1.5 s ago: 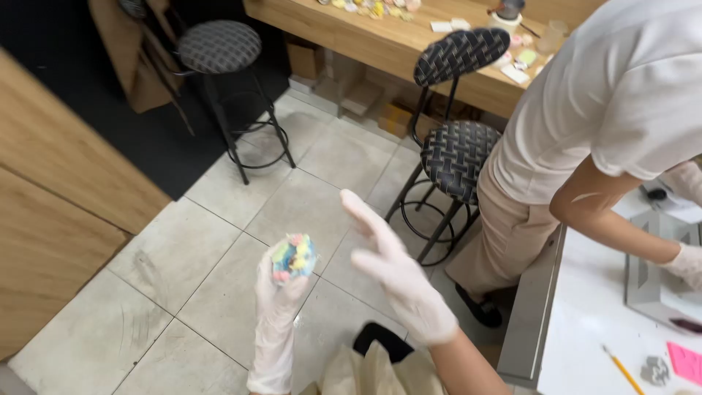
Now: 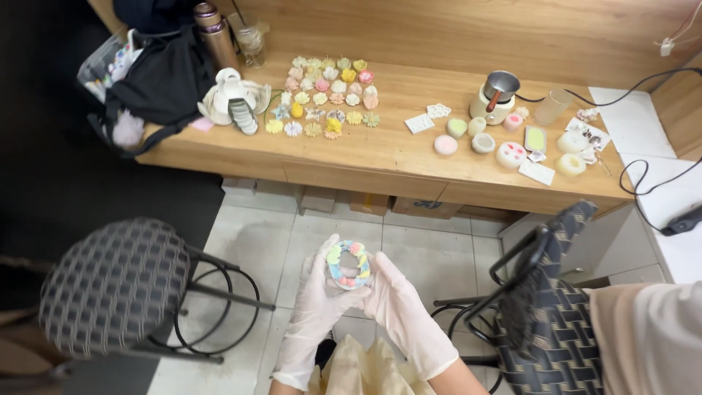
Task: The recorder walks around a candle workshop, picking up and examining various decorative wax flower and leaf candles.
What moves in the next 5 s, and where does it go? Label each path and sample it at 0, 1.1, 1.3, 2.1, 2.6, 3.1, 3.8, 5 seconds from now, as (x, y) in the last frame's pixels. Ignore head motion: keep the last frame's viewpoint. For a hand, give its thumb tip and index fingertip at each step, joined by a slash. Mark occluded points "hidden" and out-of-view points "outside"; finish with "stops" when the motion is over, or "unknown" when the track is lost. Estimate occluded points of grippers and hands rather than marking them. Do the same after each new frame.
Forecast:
multicolored wax wreath ring: (349, 264) (365, 135) (360, 128) (352, 136) (351, 130) (351, 132) (340, 116) hidden
left hand: (367, 292)/(336, 238) (280, 169)/(264, 146) (287, 143)/(270, 122) (307, 140)/(292, 126) (307, 137)/(295, 125) (304, 128)/(293, 118) (265, 137)/(256, 136) outside
right hand: (377, 255)/(344, 256) (380, 123)/(365, 127) (372, 115)/(360, 124) (346, 146)/(358, 130) (342, 138)/(358, 125) (346, 144)/(361, 126) (286, 140)/(282, 143) outside

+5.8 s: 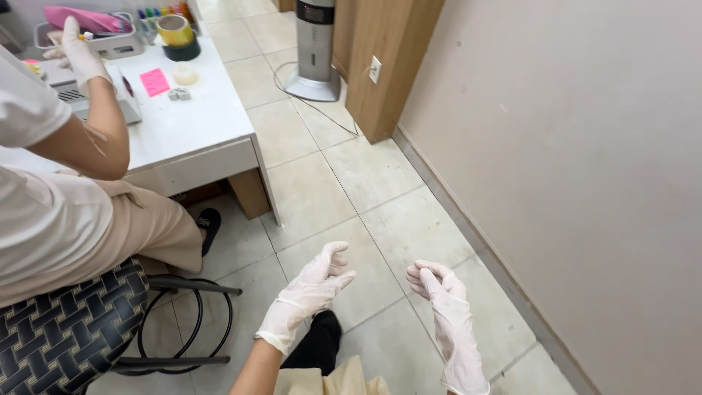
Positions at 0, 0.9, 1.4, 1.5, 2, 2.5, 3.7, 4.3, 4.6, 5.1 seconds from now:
left hand: (352, 277)/(345, 248) (374, 61)/(342, 47) (367, 9)/outside outside outside outside outside outside outside outside
right hand: (425, 271)/(419, 264) (362, 101)/(360, 107) (365, 55)/(365, 64) (361, 45)/(357, 57) outside outside outside outside outside outside

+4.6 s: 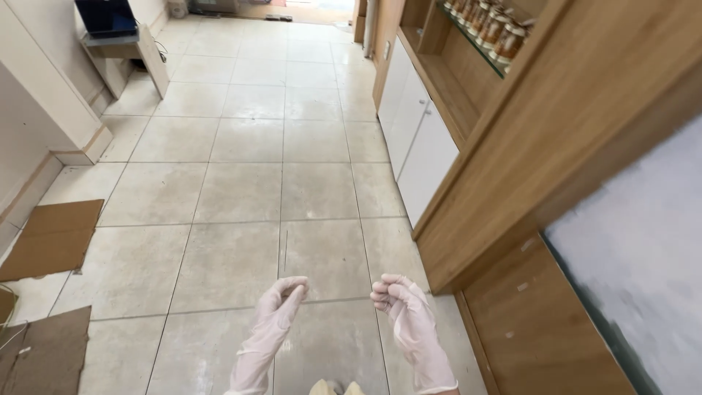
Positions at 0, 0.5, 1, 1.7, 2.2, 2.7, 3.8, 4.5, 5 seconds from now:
light blue leaf-shaped wax candle: hidden hidden (424, 27) (424, 27) (424, 27) (424, 27) (424, 27) (427, 23) (422, 6)
left hand: (302, 291)/(305, 282) (301, 198)/(302, 196) (302, 102)/(303, 103) (339, 42)/(341, 47) (333, 23)/(334, 28) (339, 4)/(341, 5) outside (424, 21)/(431, 16) outside/(425, 3)
right hand: (394, 285)/(386, 279) (377, 188)/(369, 190) (350, 91)/(345, 94) (378, 47)/(374, 48) (377, 26)/(373, 28) (369, 4)/(365, 5) (420, 12)/(419, 12) (415, 4)/(415, 7) outside/(405, 4)

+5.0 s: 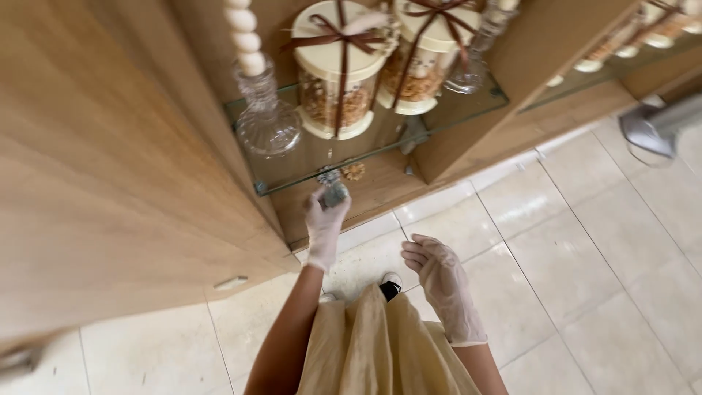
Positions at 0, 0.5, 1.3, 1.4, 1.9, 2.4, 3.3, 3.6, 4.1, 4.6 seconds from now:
light blue leaf-shaped wax candle: (333, 194) (462, 258) outside outside outside outside outside outside outside outside
left hand: (349, 199)/(328, 188) (471, 282)/(469, 231) outside outside outside outside outside outside outside outside
right hand: (431, 242)/(417, 239) (510, 274)/(478, 238) outside outside outside outside outside outside outside outside

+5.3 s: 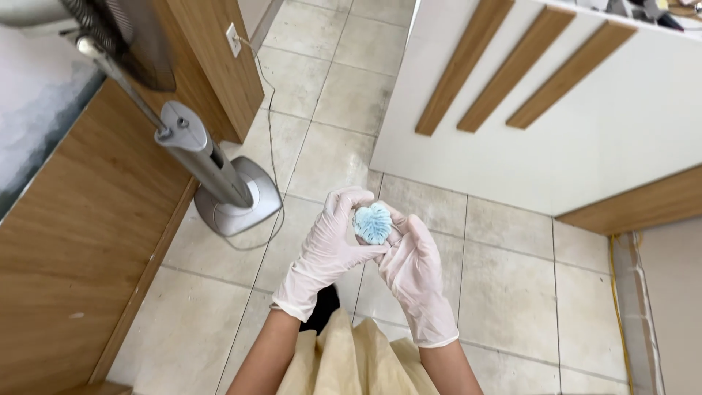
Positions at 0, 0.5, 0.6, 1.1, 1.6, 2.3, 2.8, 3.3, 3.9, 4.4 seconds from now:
light blue leaf-shaped wax candle: (373, 223) (344, 50) (339, 31) outside outside outside outside outside outside outside
left hand: (383, 249)/(366, 196) (351, 70)/(337, 28) (346, 52)/(333, 16) outside outside outside outside outside outside outside
right hand: (416, 216)/(380, 205) (364, 39)/(350, 37) (357, 19)/(344, 18) outside outside outside outside outside outside outside

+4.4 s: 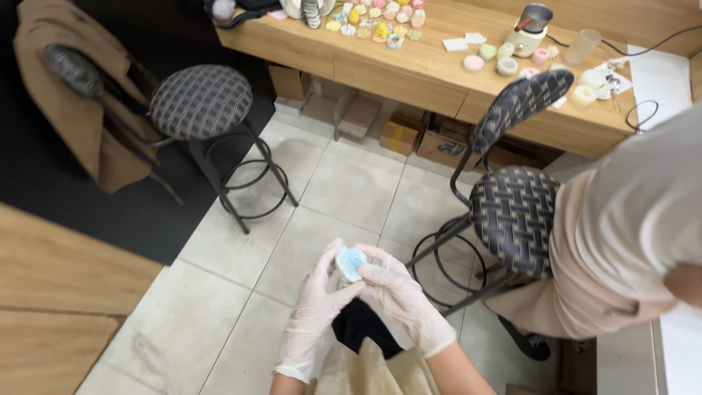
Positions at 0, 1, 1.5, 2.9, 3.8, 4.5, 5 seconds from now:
light blue leaf-shaped wax candle: (351, 263) (406, 71) (405, 43) (410, 50) (410, 50) hidden hidden
left hand: (361, 285)/(337, 240) (371, 85)/(373, 79) (357, 27)/(360, 23) (381, 17)/(378, 14) (380, 40)/(373, 39) (312, 85)/(298, 91) (294, 153)/(283, 171)
right hand: (365, 269)/(356, 249) (411, 75)/(411, 74) (407, 47)/(406, 46) (406, 51)/(416, 50) (406, 58)/(424, 48) (302, 57)/(293, 57) (276, 151)/(262, 162)

